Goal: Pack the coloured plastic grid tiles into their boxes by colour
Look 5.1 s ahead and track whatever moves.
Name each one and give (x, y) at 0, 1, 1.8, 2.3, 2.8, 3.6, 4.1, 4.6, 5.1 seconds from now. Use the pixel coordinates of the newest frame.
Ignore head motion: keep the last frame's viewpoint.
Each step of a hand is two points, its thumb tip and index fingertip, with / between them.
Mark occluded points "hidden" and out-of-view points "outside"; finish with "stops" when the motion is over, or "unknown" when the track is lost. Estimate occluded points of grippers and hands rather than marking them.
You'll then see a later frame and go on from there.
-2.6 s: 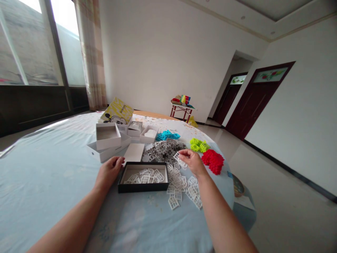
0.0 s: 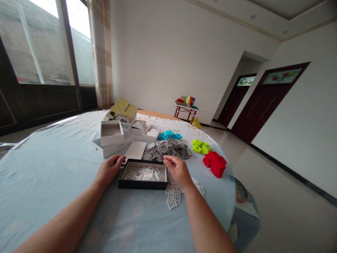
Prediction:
bunch of white grid tiles: hidden (172, 173) (172, 173) (173, 173) (163, 156) hidden hidden hidden hidden
bunch of white grid tiles: hidden hidden hidden hidden hidden (180, 179) (178, 174) (180, 174) (180, 166)
right hand: (166, 161)/(164, 157) (170, 179)/(170, 170) (169, 181)/(168, 170) (172, 179)/(168, 172) (160, 159)/(160, 152) (176, 189)/(179, 172) (174, 184)/(173, 171) (177, 181)/(173, 172) (181, 170)/(177, 162)

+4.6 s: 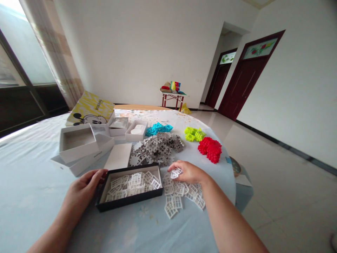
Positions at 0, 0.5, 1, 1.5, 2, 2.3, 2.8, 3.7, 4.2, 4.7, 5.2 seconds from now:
bunch of white grid tiles: (176, 173) (175, 163) (161, 159) hidden hidden hidden hidden hidden hidden hidden hidden
bunch of white grid tiles: hidden hidden hidden hidden hidden (170, 173) (168, 178) (151, 175) hidden hidden hidden
pile of white grid tiles: (182, 192) (182, 192) (182, 192) (182, 192) (182, 192) (182, 192) (182, 192) (182, 192) (186, 196) (177, 186) (175, 187)
left hand: (106, 171)/(108, 172) (104, 172)/(106, 173) (114, 196)/(112, 163) (118, 197)/(115, 165) (117, 198)/(115, 165) (117, 198)/(114, 166) (107, 172)/(114, 167) (104, 165)/(111, 167) stops
right hand: (174, 181)/(168, 172) (176, 168)/(170, 160) (160, 163)/(155, 151) (155, 169)/(153, 158) (176, 159)/(175, 156) (168, 175)/(166, 167) (167, 191)/(165, 181) (160, 165)/(160, 158) (180, 187)/(185, 163) (167, 187)/(174, 161) (172, 210)/(180, 172)

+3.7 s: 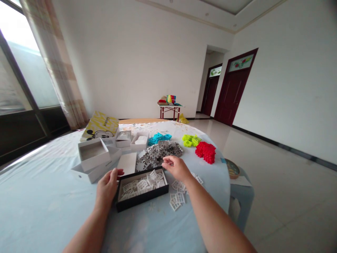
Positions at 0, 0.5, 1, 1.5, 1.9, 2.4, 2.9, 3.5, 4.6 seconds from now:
shallow black box: (142, 188) (142, 188) (142, 188) (142, 188) (141, 185) (142, 186) (142, 193) (144, 195) (144, 195)
pile of white grid tiles: (181, 191) (186, 189) (179, 183) (176, 185) (175, 178) (180, 179) (180, 177) (178, 182) (178, 182)
left hand: (118, 169)/(122, 172) (119, 170)/(123, 173) (119, 170)/(123, 173) (119, 170)/(124, 173) (118, 170)/(123, 172) (130, 172)/(131, 174) (135, 182)/(135, 181) (136, 182)/(137, 184) (135, 176)/(138, 180)
right hand: (163, 165)/(162, 160) (181, 183)/(184, 164) (170, 185)/(175, 164) (176, 204)/(180, 172) (169, 188)/(174, 163) (182, 191)/(184, 165) (180, 173)/(182, 167) (179, 168)/(177, 166) (171, 159)/(172, 158)

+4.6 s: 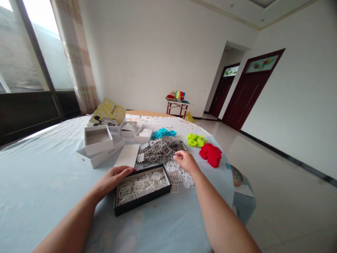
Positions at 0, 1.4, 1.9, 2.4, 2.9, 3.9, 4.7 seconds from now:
bunch of white grid tiles: hidden (174, 166) (155, 178) hidden hidden hidden hidden
bunch of white grid tiles: hidden hidden hidden (173, 176) (173, 178) (173, 177) (161, 166)
right hand: (174, 156)/(174, 155) (173, 168)/(172, 159) (162, 159)/(160, 156) (173, 191)/(167, 171) (174, 193)/(167, 177) (173, 190)/(170, 181) (157, 172)/(157, 160)

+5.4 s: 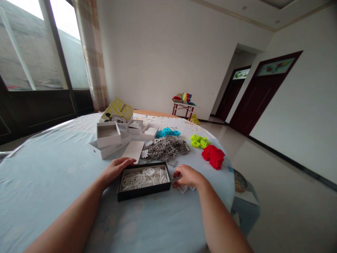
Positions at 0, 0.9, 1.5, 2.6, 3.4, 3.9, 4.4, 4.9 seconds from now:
bunch of white grid tiles: (177, 177) (182, 170) hidden hidden hidden hidden hidden hidden
bunch of white grid tiles: hidden hidden hidden (180, 185) (179, 163) (148, 163) hidden hidden
right hand: (174, 186)/(175, 179) (179, 178)/(180, 174) (163, 162)/(162, 154) (181, 189)/(180, 177) (176, 160)/(179, 160) (151, 156)/(150, 155) (175, 182)/(177, 176) (182, 198)/(181, 189)

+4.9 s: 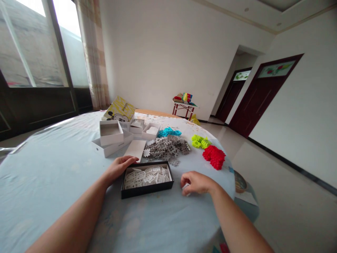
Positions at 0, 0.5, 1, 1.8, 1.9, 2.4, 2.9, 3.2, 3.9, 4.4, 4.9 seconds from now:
flat white box lid: (135, 150) (135, 150) (135, 150) (136, 145) (134, 143) (134, 140) (136, 141) (136, 140) (141, 144) (147, 147) (152, 160)
white grid tile: (186, 188) (162, 160) hidden hidden hidden hidden hidden hidden hidden hidden hidden
left hand: (137, 157)/(139, 161) (134, 154)/(135, 158) (129, 153)/(125, 151) (132, 154)/(126, 144) (130, 152)/(124, 144) (130, 154)/(124, 143) (130, 156)/(126, 143) (129, 156)/(126, 141) (133, 159)/(132, 143) (135, 164)/(138, 145) (135, 177)/(143, 153)
right hand: (184, 196)/(183, 188) (160, 159)/(163, 157) (172, 154)/(171, 157) (172, 155)/(171, 158) (171, 156)/(169, 158) (146, 178)/(144, 174) (156, 180)/(152, 172) (154, 174)/(152, 168) (156, 177)/(151, 175) (145, 180)/(140, 178) (176, 149)/(172, 149)

